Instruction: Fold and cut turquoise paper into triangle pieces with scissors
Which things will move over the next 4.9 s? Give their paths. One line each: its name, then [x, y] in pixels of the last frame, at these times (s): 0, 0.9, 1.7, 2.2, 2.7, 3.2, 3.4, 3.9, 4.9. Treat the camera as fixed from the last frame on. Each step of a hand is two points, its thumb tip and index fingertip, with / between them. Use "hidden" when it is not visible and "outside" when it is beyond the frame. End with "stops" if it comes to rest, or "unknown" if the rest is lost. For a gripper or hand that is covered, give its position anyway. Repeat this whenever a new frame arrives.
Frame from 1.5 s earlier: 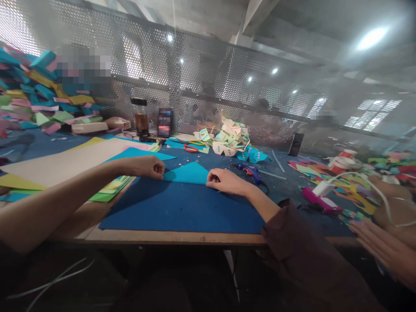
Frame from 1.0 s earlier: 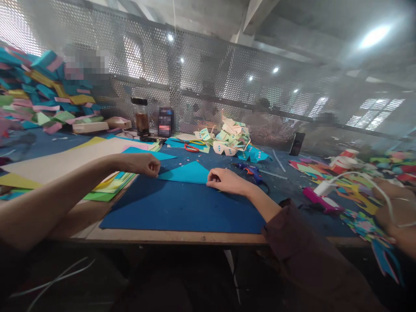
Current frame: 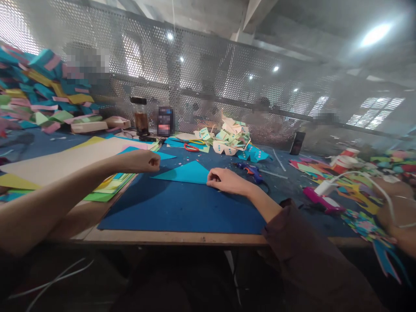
left hand: [157, 170]/[153, 171] [179, 179]/[177, 181] [180, 177]/[179, 181] [181, 177]/[177, 179] [181, 177]/[176, 178] [182, 176]/[175, 178] [181, 176]/[174, 178] [178, 176]/[177, 177] [179, 176]/[186, 181]

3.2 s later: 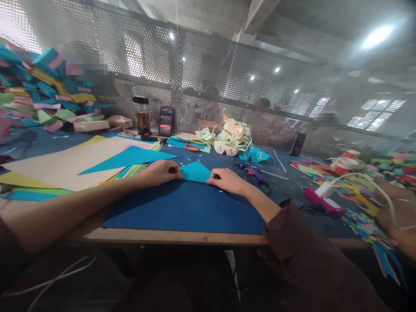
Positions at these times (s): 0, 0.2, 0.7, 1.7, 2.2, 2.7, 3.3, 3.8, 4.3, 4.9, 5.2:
left hand: [183, 176]/[176, 178] [183, 176]/[176, 177] [179, 175]/[178, 177] [180, 176]/[187, 181] [182, 179]/[189, 182] [182, 179]/[191, 181] stops
right hand: [207, 182]/[213, 184] [207, 182]/[213, 183] [207, 182]/[215, 183] [207, 182]/[214, 183] [207, 182]/[215, 184] [211, 183]/[217, 185] [215, 184]/[220, 186] [218, 185]/[223, 186] [221, 185]/[227, 188] [222, 185]/[228, 187] [210, 181]/[215, 183]

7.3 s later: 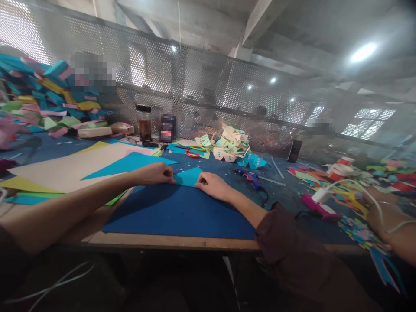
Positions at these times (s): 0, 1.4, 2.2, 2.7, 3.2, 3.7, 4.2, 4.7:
left hand: [176, 182]/[167, 183] [166, 182]/[159, 181] [167, 182]/[167, 183] [167, 182]/[166, 182] [164, 181]/[163, 181] [158, 181]/[159, 180] [152, 179]/[155, 180] [151, 177]/[153, 178]

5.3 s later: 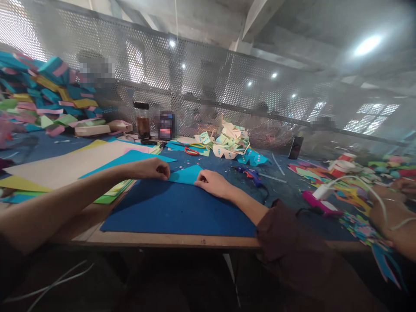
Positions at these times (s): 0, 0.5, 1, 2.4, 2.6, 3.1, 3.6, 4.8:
left hand: [166, 179]/[166, 180] [170, 180]/[167, 180] [176, 181]/[172, 182] [183, 183]/[187, 186] [183, 184]/[184, 189] [182, 184]/[186, 189] [185, 186]/[189, 190] [185, 185]/[201, 186]
right hand: [195, 184]/[198, 184] [195, 183]/[199, 184] [195, 183]/[199, 184] [193, 183]/[198, 184] [193, 183]/[198, 184] [196, 184]/[201, 185] [202, 186]/[207, 186] [214, 189]/[221, 189]

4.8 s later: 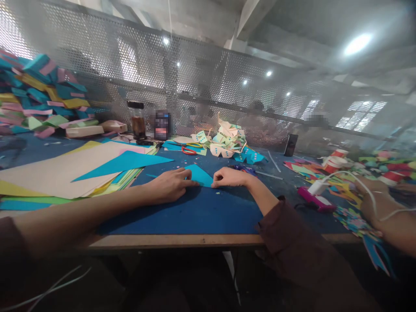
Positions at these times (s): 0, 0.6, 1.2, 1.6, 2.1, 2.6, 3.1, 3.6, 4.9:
right hand: [212, 188]/[219, 188] [218, 189]/[223, 188] [222, 189]/[226, 189] [226, 189]/[232, 190] [205, 183]/[205, 184] [205, 185]/[205, 185] [213, 187]/[213, 187] [221, 187]/[221, 189] [210, 186]/[212, 185]

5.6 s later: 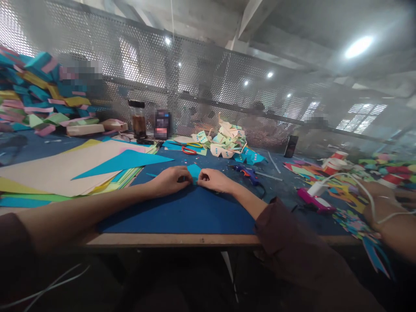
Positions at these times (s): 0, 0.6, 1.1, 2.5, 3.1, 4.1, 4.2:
left hand: [189, 181]/[191, 184] [189, 181]/[189, 183] [189, 182]/[190, 183] [179, 181]/[177, 182] [174, 181]/[172, 182] [164, 179]/[163, 181] [163, 179]/[163, 180]

